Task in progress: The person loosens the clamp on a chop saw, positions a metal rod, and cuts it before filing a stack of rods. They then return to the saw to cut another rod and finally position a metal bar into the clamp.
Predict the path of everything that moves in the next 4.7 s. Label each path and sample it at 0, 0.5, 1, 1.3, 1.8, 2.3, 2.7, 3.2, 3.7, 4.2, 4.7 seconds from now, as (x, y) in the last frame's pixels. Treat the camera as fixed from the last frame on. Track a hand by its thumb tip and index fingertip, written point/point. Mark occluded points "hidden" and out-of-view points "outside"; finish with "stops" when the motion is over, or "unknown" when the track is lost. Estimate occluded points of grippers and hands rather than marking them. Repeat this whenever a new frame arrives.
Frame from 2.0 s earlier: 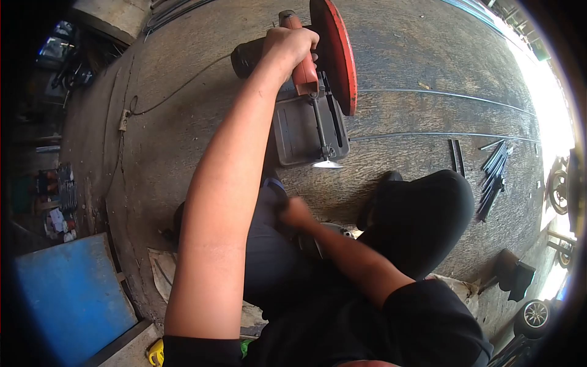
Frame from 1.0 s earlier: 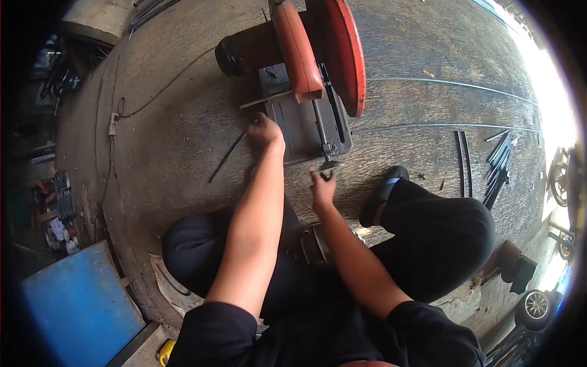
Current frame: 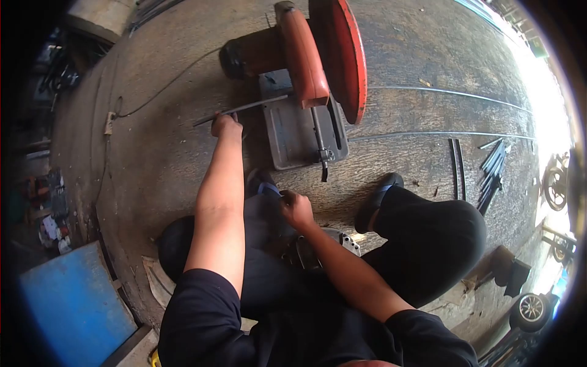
red chop saw: (307, 78) (307, 78) (307, 78) (307, 78) (307, 78) (307, 78) (298, 63) (294, 61) stops
short metal rod: (246, 107) (164, 159) outside outside outside (394, 88) (368, 112) (363, 116) (360, 115) (365, 109) (364, 109)
left hand: (215, 112)/(218, 111) (124, 173)/(136, 166) (116, 38)/(151, 22) outside outside (321, 15)/(298, 6) (317, 23)/(292, 26) (308, 24)/(285, 23) (302, 24)/(278, 23) (306, 24)/(280, 25) (309, 23)/(285, 26)
right hand: (281, 199)/(283, 191) (181, 149)/(174, 155) outside outside outside (390, 80)/(387, 86) (361, 104)/(357, 114) (357, 107)/(348, 117) (352, 107)/(347, 116) (358, 105)/(354, 106) (358, 108)/(354, 102)

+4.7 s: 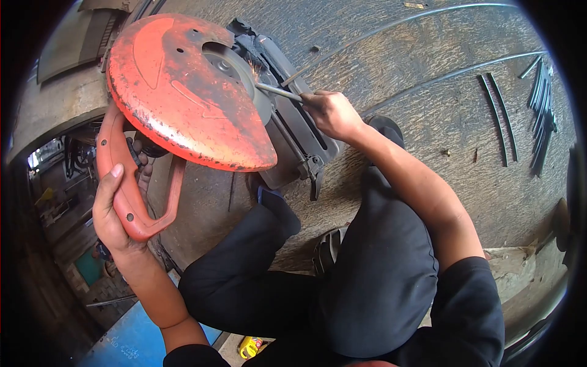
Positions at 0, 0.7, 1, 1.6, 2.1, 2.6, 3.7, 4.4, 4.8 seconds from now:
short metal rod: (317, 104) (318, 112) (322, 112) (316, 116) (315, 113) (316, 111) (314, 112) (320, 115) (314, 121)
right hand: (307, 108)/(302, 100) (305, 114)/(304, 109) (308, 110)/(307, 116) (304, 110)/(305, 125) (303, 112)/(304, 117) (303, 113)/(301, 107) (302, 112)/(303, 111) (309, 108)/(304, 118) (298, 114)/(299, 125)

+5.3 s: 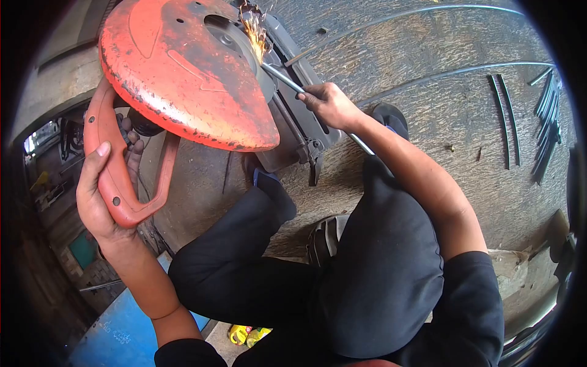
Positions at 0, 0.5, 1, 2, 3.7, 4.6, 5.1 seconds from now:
short metal rod: (317, 104) (316, 102) (324, 94) (319, 104) (322, 36) (322, 32) (342, 81)
right hand: (300, 98)/(302, 102) (301, 99)/(304, 98) (313, 87)/(308, 92) (305, 101)/(306, 94) (316, 47)/(308, 48) (311, 45)/(309, 46) (335, 75)/(332, 86)

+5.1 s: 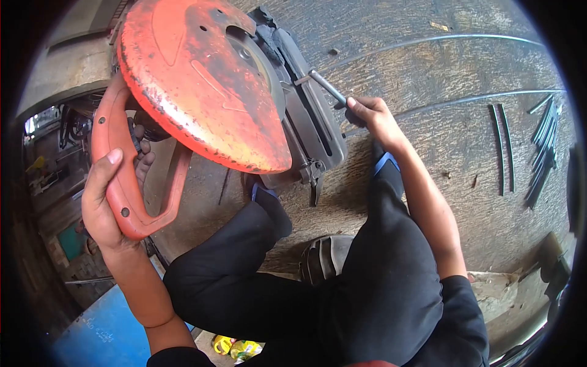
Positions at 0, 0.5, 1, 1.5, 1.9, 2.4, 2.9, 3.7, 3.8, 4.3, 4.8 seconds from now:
short metal rod: (352, 107) (347, 116) (336, 117) (337, 96) (376, 67) (377, 88) (354, 108) (333, 118) (332, 118) (333, 113) (338, 108)
right hand: (346, 100)/(342, 110) (341, 100)/(337, 125) (320, 107)/(328, 119) (337, 96)/(334, 90) (378, 74)/(384, 64) (378, 90)/(377, 85) (340, 105)/(341, 112) (317, 115)/(322, 118) (317, 116)/(323, 118) (321, 115)/(320, 108) (327, 102)/(326, 115)

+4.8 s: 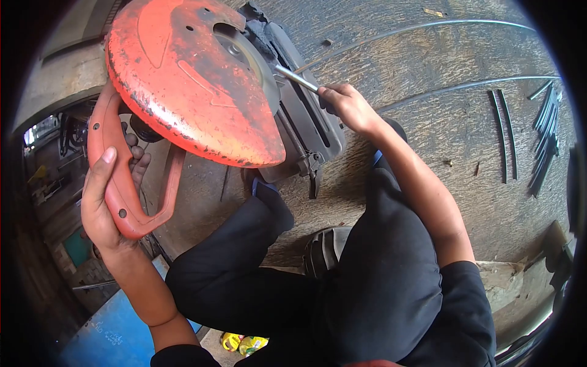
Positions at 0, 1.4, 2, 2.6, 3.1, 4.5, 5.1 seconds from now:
short metal rod: (332, 98) (327, 104) (326, 119) (325, 116) (330, 110) (337, 46) (337, 46)
right hand: (320, 92)/(320, 105) (316, 103)/(314, 95) (314, 113)/(309, 125) (314, 115)/(312, 108) (321, 106)/(315, 112) (323, 58)/(306, 53) (328, 61)/(304, 53)

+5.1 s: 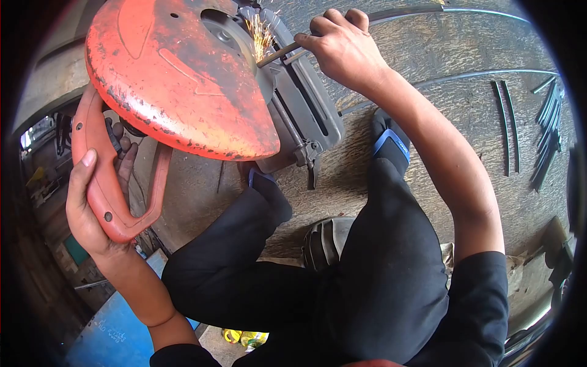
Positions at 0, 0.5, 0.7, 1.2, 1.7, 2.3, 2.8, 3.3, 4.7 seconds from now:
red chop saw: (190, 92) (204, 87) (214, 89) (189, 88) stops
short metal rod: (335, 29) (350, 65) (399, 74) (66, 329) (72, 284) (79, 296) (152, 326) (211, 261) (224, 245)
left hand: (84, 150)/(103, 127) (87, 150)/(105, 121) (85, 146)/(103, 121) outside/(103, 328) (65, 296)/(68, 278) (72, 289)/(75, 274) (147, 328)/(150, 322) (210, 264)/(209, 261) (231, 251)/(225, 254)
right hand: (325, 45)/(299, 37) (347, 70)/(330, 68) (383, 77)/(381, 59) (80, 359)/(61, 329) (79, 315)/(75, 281) (95, 324)/(95, 305) (154, 329)/(152, 325) (213, 259)/(212, 253) (227, 247)/(224, 241)

